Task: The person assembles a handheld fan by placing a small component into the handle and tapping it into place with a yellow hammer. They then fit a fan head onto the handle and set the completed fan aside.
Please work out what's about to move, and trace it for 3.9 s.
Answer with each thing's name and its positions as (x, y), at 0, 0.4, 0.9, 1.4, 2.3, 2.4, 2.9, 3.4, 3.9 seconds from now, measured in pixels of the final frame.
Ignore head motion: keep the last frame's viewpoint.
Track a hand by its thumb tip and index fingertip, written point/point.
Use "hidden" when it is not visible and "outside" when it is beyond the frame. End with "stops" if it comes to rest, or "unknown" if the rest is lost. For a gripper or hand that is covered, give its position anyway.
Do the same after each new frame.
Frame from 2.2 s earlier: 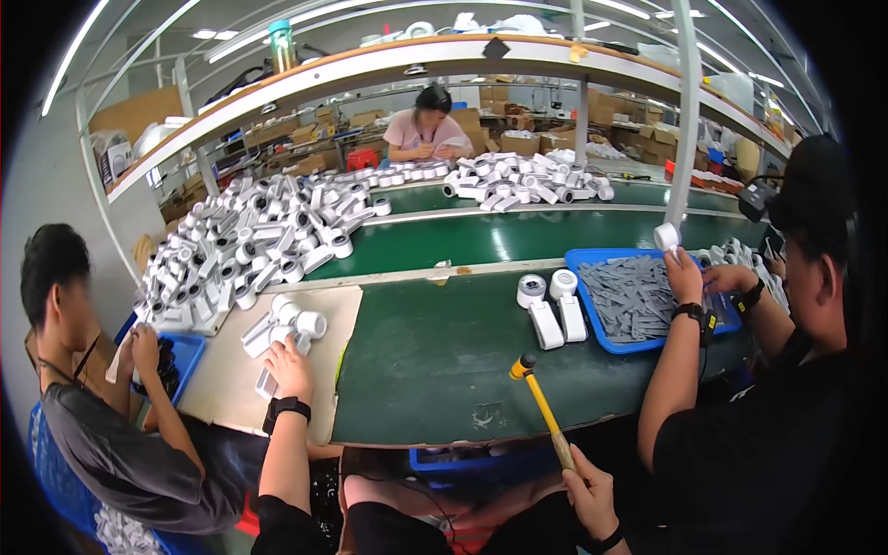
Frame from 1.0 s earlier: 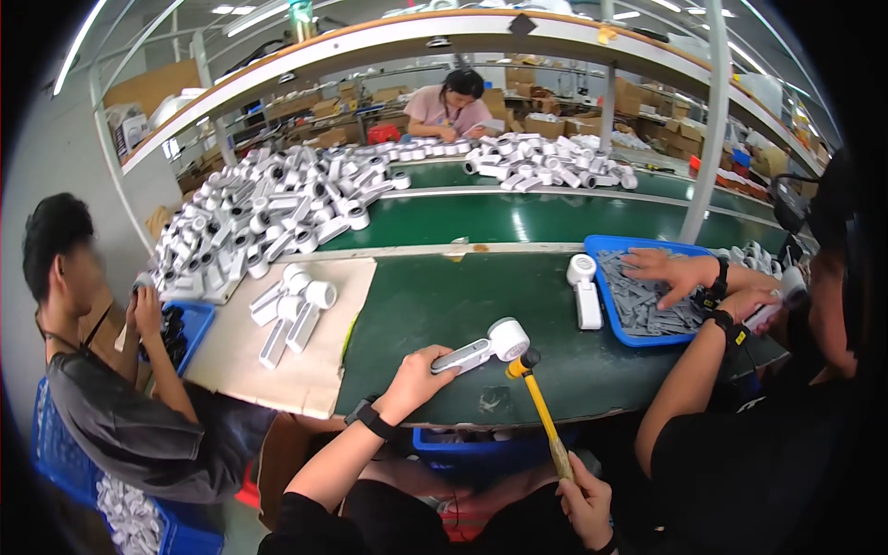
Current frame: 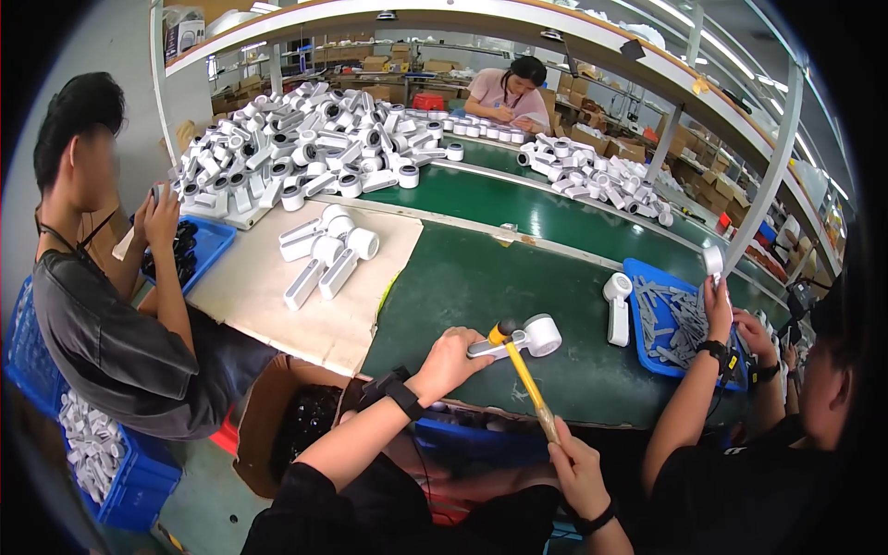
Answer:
yellow hammer: (529, 380) (510, 383) (509, 387) (545, 374) (553, 384) (537, 383) (539, 375) (499, 392) (539, 377)
white handheld fan: (515, 341) (508, 343) (510, 342) (507, 345) (491, 348) stops
left hand: (489, 361)/(481, 348) (473, 365)/(464, 352) (476, 367)/(468, 352) (476, 367)/(468, 353) (469, 367)/(459, 350) (463, 368)/(455, 349) (466, 369)/(460, 355) (461, 374)/(452, 359) (461, 374)/(454, 358)
right hand: (552, 451)/(556, 420) (544, 451)/(547, 419) (541, 456)/(543, 424) (559, 447)/(568, 417) (571, 460)/(579, 428) (562, 459)/(569, 427) (556, 453)/(563, 423) (534, 467)/(538, 436) (556, 449)/(562, 420)

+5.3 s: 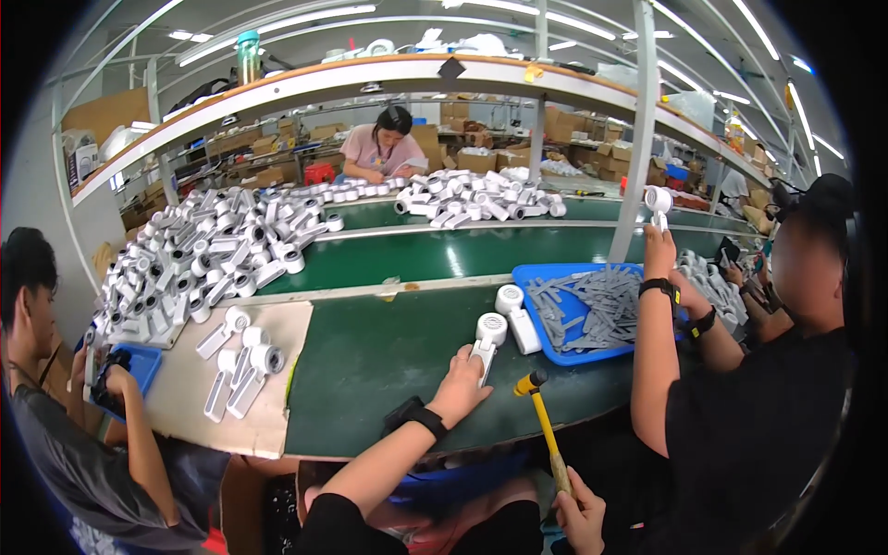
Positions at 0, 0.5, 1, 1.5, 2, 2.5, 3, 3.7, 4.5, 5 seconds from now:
yellow hammer: (545, 427) (458, 415) (457, 396) (436, 418) (427, 410) (403, 430) (404, 436) (447, 410) (431, 423) (414, 426)
white handheld fan: (484, 348) (407, 392) (398, 395) (395, 397) (392, 400) (391, 401) (392, 400) (395, 399) (369, 410) (365, 407)
left hand: (486, 386)/(478, 368) (396, 414)/(389, 394) (393, 414)/(383, 403) (393, 414)/(383, 404) (384, 422)/(371, 411) (383, 424)/(370, 410) (384, 424)/(368, 412) (383, 422)/(371, 412) (362, 430)/(347, 418) (364, 429)/(354, 418)
right hand: (560, 494)/(567, 467) (499, 481)/(499, 451) (499, 471)/(493, 437) (486, 472)/(479, 443) (481, 476)/(473, 444) (462, 485)/(453, 457) (465, 487)/(455, 459) (494, 466)/(487, 438) (488, 477)/(479, 446) (469, 482)/(459, 453)

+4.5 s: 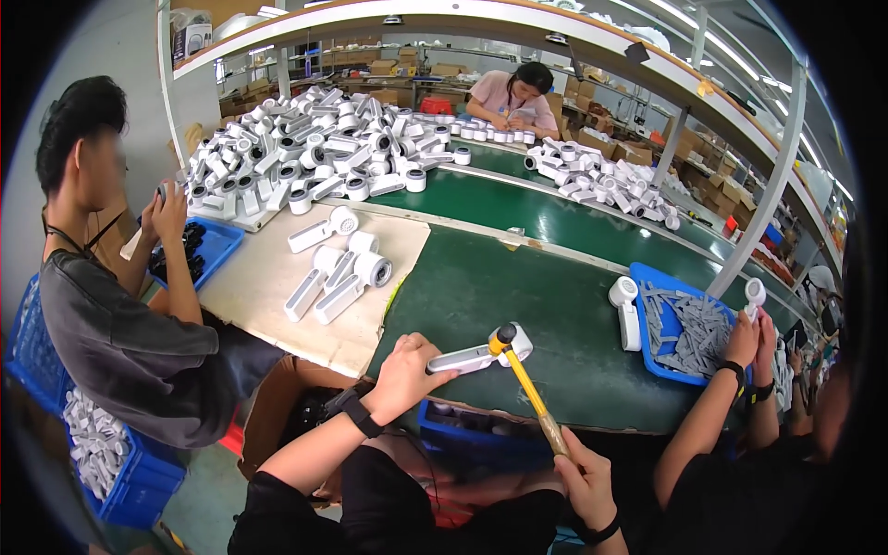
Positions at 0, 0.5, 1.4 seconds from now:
yellow hammer: (529, 387) (509, 386) (511, 390)
right hand: (561, 459)/(566, 425) (541, 458)/(544, 426) (540, 463)/(547, 433)

